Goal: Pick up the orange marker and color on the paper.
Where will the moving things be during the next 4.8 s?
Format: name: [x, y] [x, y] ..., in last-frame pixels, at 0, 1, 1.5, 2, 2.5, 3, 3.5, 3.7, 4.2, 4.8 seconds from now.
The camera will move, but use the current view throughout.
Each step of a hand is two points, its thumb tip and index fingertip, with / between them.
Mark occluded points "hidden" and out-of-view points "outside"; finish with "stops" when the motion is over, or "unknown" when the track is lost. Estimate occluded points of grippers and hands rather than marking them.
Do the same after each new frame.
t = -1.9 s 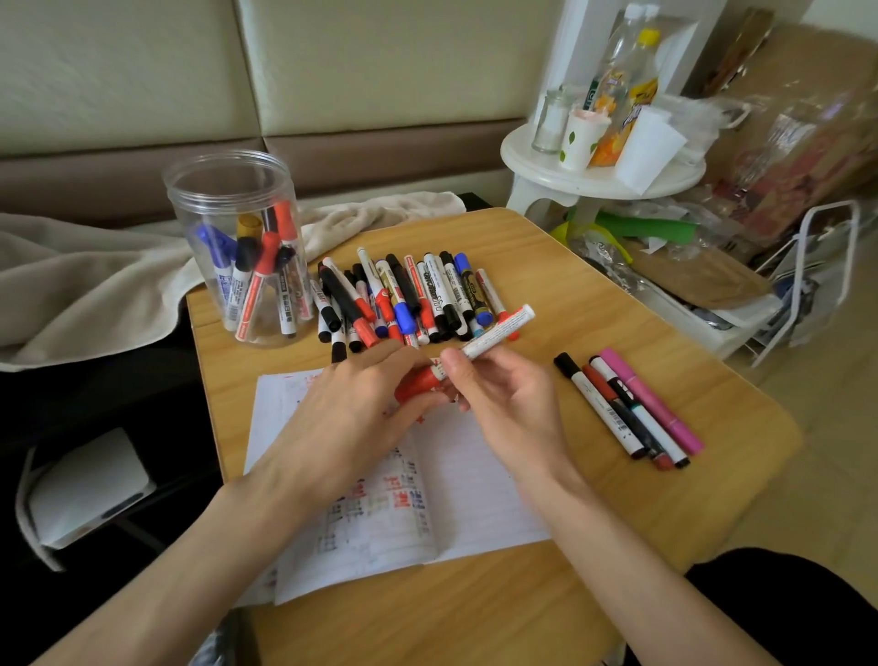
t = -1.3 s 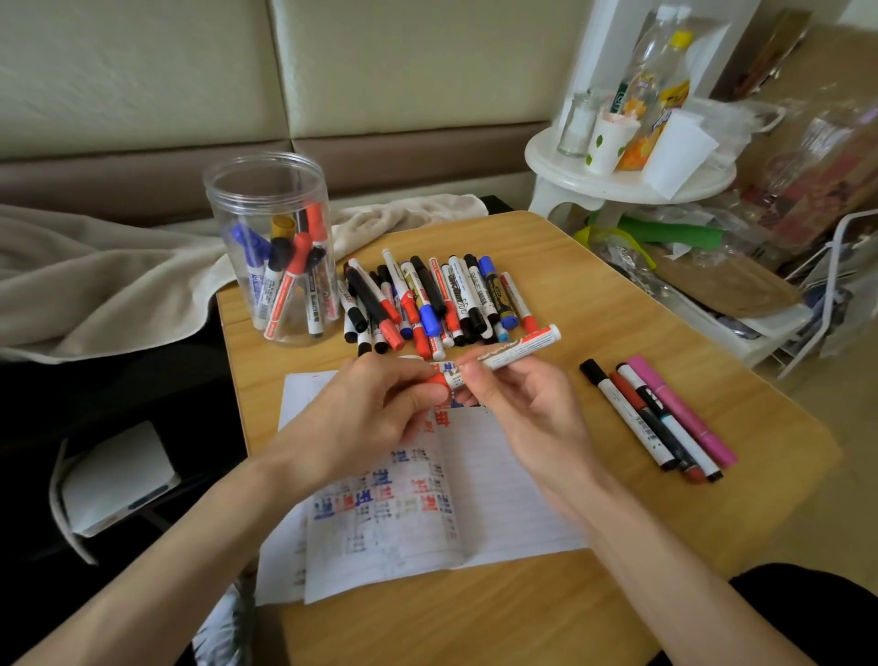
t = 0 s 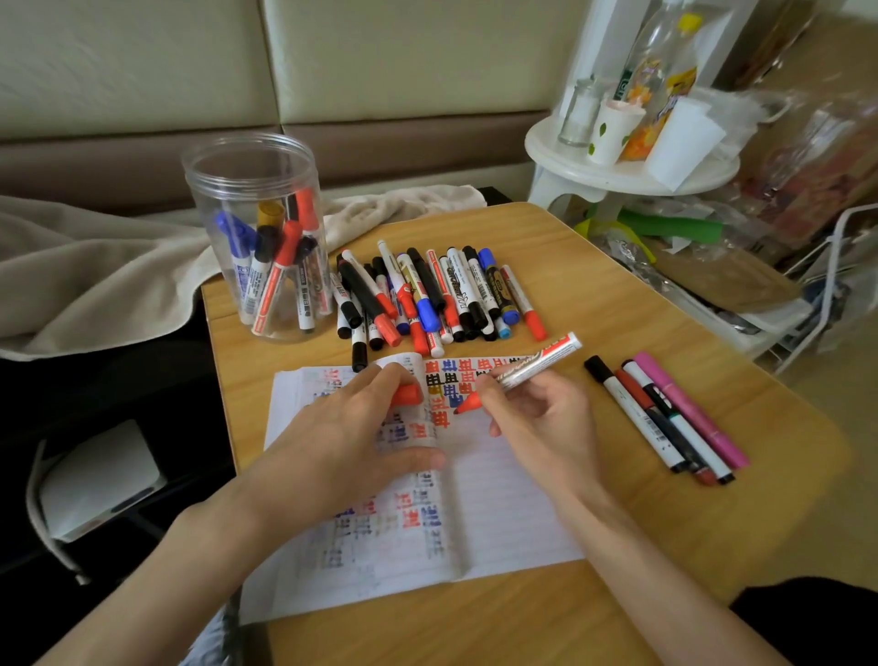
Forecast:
orange marker cap: [406, 394] [403, 395] [403, 394] [402, 392] [402, 394] [403, 393] [403, 393] [403, 392] [421, 400] [421, 385]
left hand: [451, 461]/[424, 395] [452, 464]/[426, 393] [452, 464]/[426, 391] [453, 464]/[425, 393] [452, 464]/[423, 392] [451, 464]/[420, 393] [451, 463]/[420, 395] [448, 460]/[419, 394] [428, 422]/[430, 392] [430, 398]/[435, 376]
right hand: [478, 382]/[481, 388] [479, 390]/[481, 392] [472, 395]/[474, 399] [479, 386]/[481, 384] [470, 394]/[473, 396] [478, 391]/[477, 391] [484, 389]/[486, 389] [480, 396]/[483, 394] [495, 385]/[493, 375] [480, 380]/[486, 370]

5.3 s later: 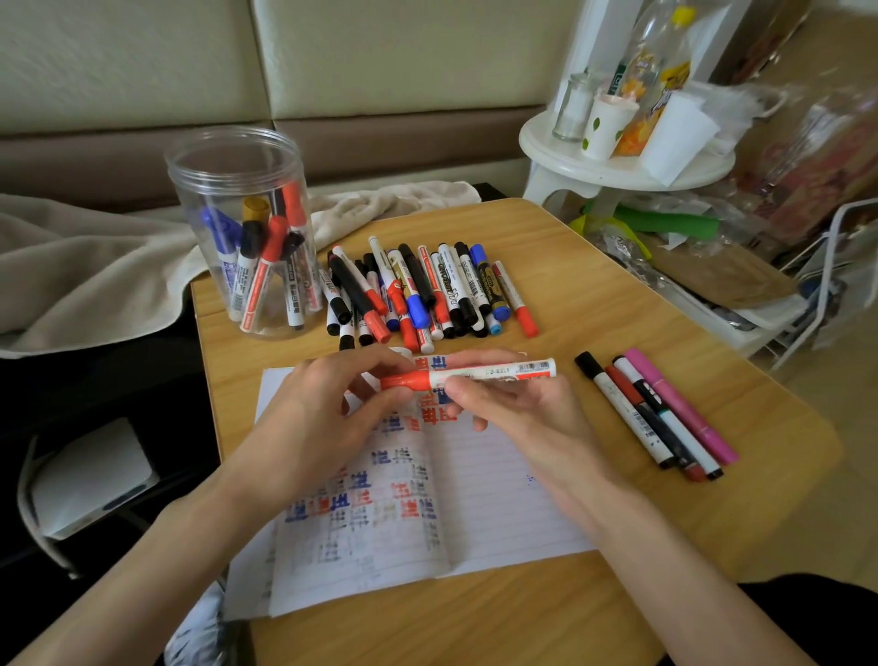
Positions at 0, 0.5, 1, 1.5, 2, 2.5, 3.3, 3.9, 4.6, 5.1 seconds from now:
orange marker with white barrel: [473, 373] [445, 378] [441, 380] [416, 337] [267, 40] [216, 53] [285, 221] [293, 236] [302, 251] [302, 251]
orange marker cap: [405, 382] [382, 378] [381, 380] [370, 312] outside outside [285, 201] stops
orange marker with white barrel: [514, 298] [514, 298] [514, 298] [514, 298] [514, 298] [514, 298] [514, 298] [514, 298] [517, 299] [471, 296]
orange marker cap: [527, 321] [527, 321] [527, 321] [527, 321] [527, 321] [527, 321] [527, 321] [527, 321] [529, 322] [495, 336]
left hand: [409, 391]/[421, 374] [381, 380]/[399, 365] [379, 379]/[400, 367] [388, 329]/[394, 314] outside [177, 3]/outside [273, 137]/[280, 164] [360, 241]/[352, 198] [433, 350]/[437, 330] [481, 342]/[488, 342]
right hand: [454, 382]/[449, 363] [465, 386]/[461, 364] [459, 386]/[456, 367] [451, 373]/[446, 344] [438, 357]/[441, 333] [428, 367]/[421, 331] [427, 374]/[419, 337] [445, 358]/[440, 323] [525, 318]/[541, 331] [493, 358]/[497, 367]

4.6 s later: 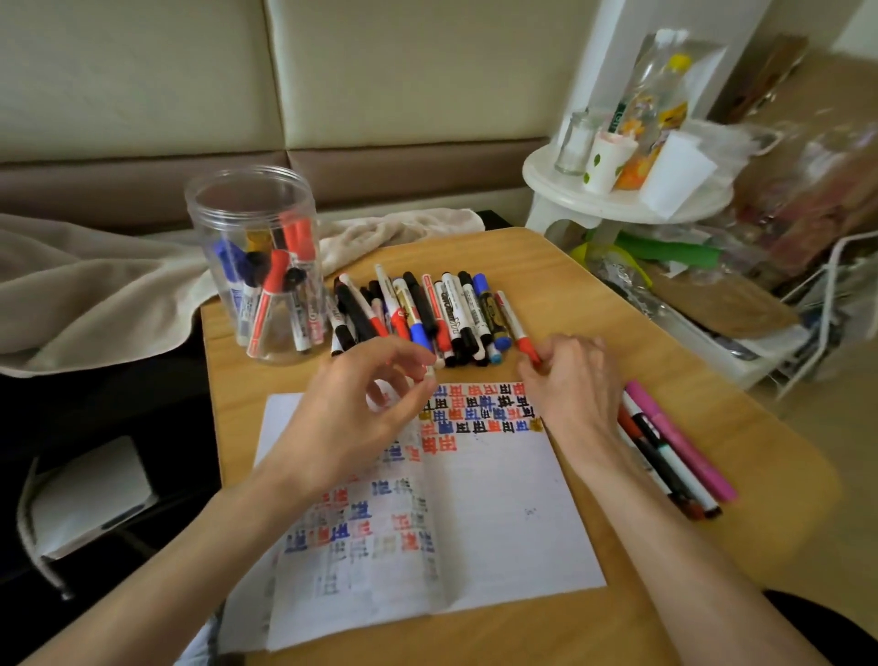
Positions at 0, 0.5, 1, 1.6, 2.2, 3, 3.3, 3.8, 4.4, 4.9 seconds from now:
orange marker with white barrel: [517, 330] [472, 330] [508, 374] [514, 399] [508, 391] [539, 386] [530, 402] stops
orange marker cap: [530, 353] [494, 370] [451, 395] [452, 414] [442, 415] [405, 412] [405, 422] stops
left hand: [434, 382]/[439, 363] [481, 376]/[488, 376] [483, 405]/[479, 384] [459, 415]/[460, 423] [443, 415]/[427, 457] [425, 420]/[435, 401] [427, 428]/[435, 409] [422, 434]/[428, 419] stops
right hand: [526, 349]/[541, 362] [492, 391]/[497, 400] [491, 392]/[481, 402] [483, 386]/[471, 423] [470, 396]/[459, 411] [503, 386]/[497, 395] [489, 413]/[489, 410] [487, 414]/[486, 416] stops

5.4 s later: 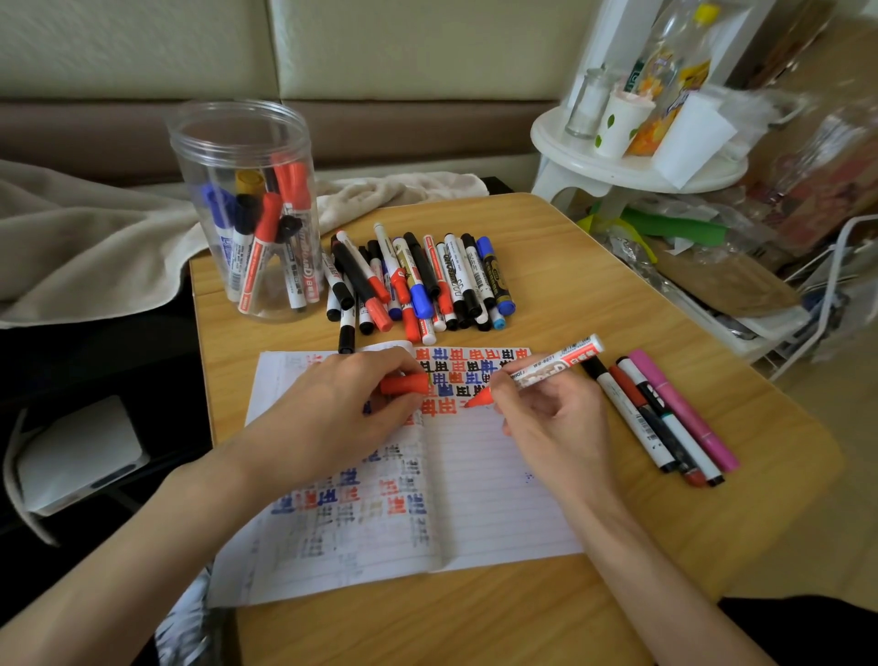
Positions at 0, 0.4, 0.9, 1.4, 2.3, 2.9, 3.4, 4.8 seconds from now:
orange marker with white barrel: [536, 371] [535, 371] [534, 375] [532, 379] [539, 373] [546, 362] [508, 366] [511, 388]
orange marker cap: [405, 384] [405, 384] [405, 384] [405, 384] [404, 384] [412, 380] [438, 377] [467, 370]
left hand: [422, 393]/[430, 383] [422, 393]/[431, 380] [423, 394]/[431, 381] [420, 393]/[429, 380] [421, 394]/[428, 382] [426, 395]/[438, 376] [446, 395]/[445, 372] [476, 386]/[487, 353]
right hand: [493, 377]/[492, 386] [493, 381]/[492, 389] [487, 383]/[491, 377] [483, 396]/[484, 389] [495, 385]/[495, 383] [507, 369]/[507, 357] [479, 380]/[476, 366] [515, 396]/[513, 390]

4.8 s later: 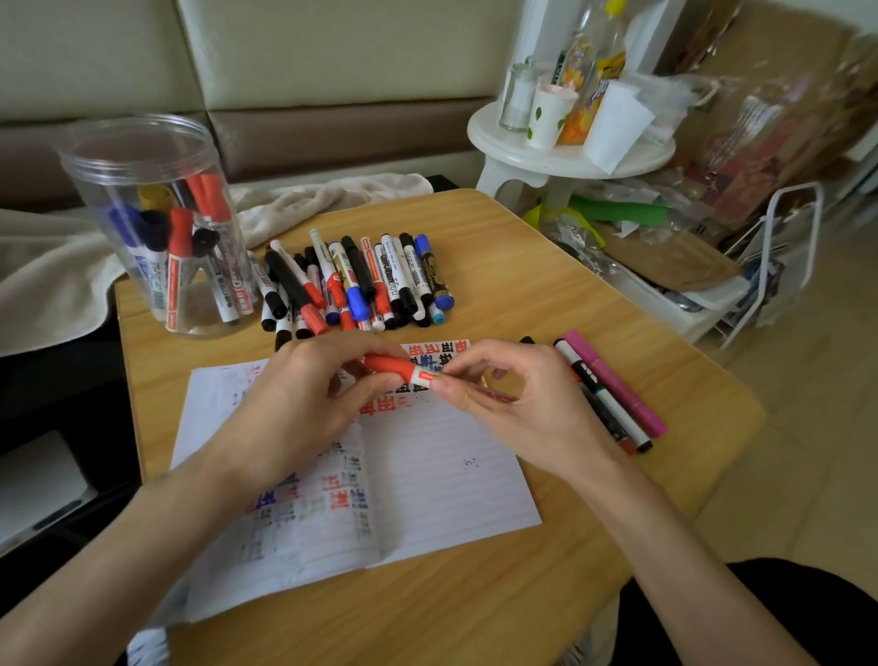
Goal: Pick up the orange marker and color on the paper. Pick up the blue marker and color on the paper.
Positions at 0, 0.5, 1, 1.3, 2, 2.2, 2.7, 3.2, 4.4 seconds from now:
orange marker with white barrel: [432, 379] [632, 345] [589, 337] [568, 319] [563, 306] [563, 310] [566, 308] [589, 342] [589, 342]
orange marker cap: [390, 365] [611, 322] [585, 331] [564, 314] [560, 303] [560, 307] stops
blue marker with black and gold barrel: [434, 271] [434, 271] [434, 271] [434, 271] [434, 271] [434, 271] [434, 271] [434, 271] [434, 326]
blue marker cap: [423, 246] [423, 246] [423, 246] [423, 246] [423, 246] [423, 246] [423, 246] [424, 246] [375, 347]
bunch of black, red and pink markers: [606, 394] [606, 394] [575, 372] [555, 349] [537, 335] [539, 337] [540, 340] [572, 360] [572, 360]
left hand: [400, 381]/[413, 347] [452, 375]/[464, 350] [445, 371]/[457, 349] [432, 367]/[448, 346] [401, 360]/[418, 337] [400, 359]/[415, 335] [397, 358]/[414, 333] [361, 327]/[370, 301] [380, 350]/[388, 344]
right hand: [443, 386]/[442, 380] [628, 340]/[633, 343] [554, 385]/[589, 328] [543, 356]/[567, 316] [529, 342]/[552, 302] [532, 352]/[554, 303] [518, 345]/[551, 304] [430, 297]/[454, 291] [478, 297]/[461, 319]

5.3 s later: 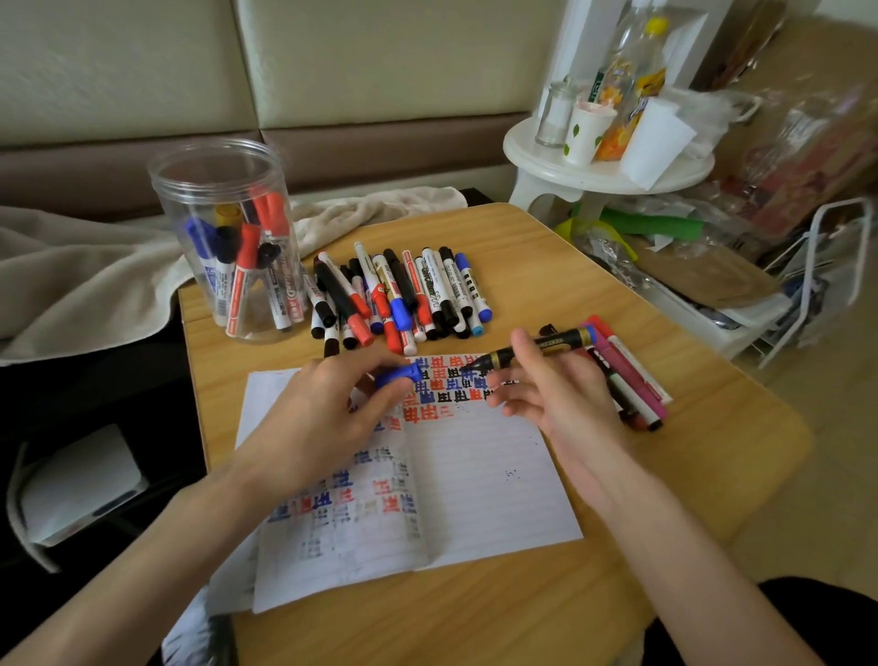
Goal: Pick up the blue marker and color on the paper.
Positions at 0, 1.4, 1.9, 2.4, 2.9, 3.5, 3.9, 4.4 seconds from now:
blue marker with black and gold barrel: [532, 349] [501, 369] stops
left hand: [409, 385]/[419, 367] [410, 394]/[416, 381] stops
right hand: [508, 339]/[500, 359] [463, 384]/[467, 397] [467, 385]/[472, 402] [471, 384]/[475, 398] [465, 382]/[467, 397] [468, 380]/[471, 397] [467, 384]/[474, 404] [466, 387]/[468, 398]

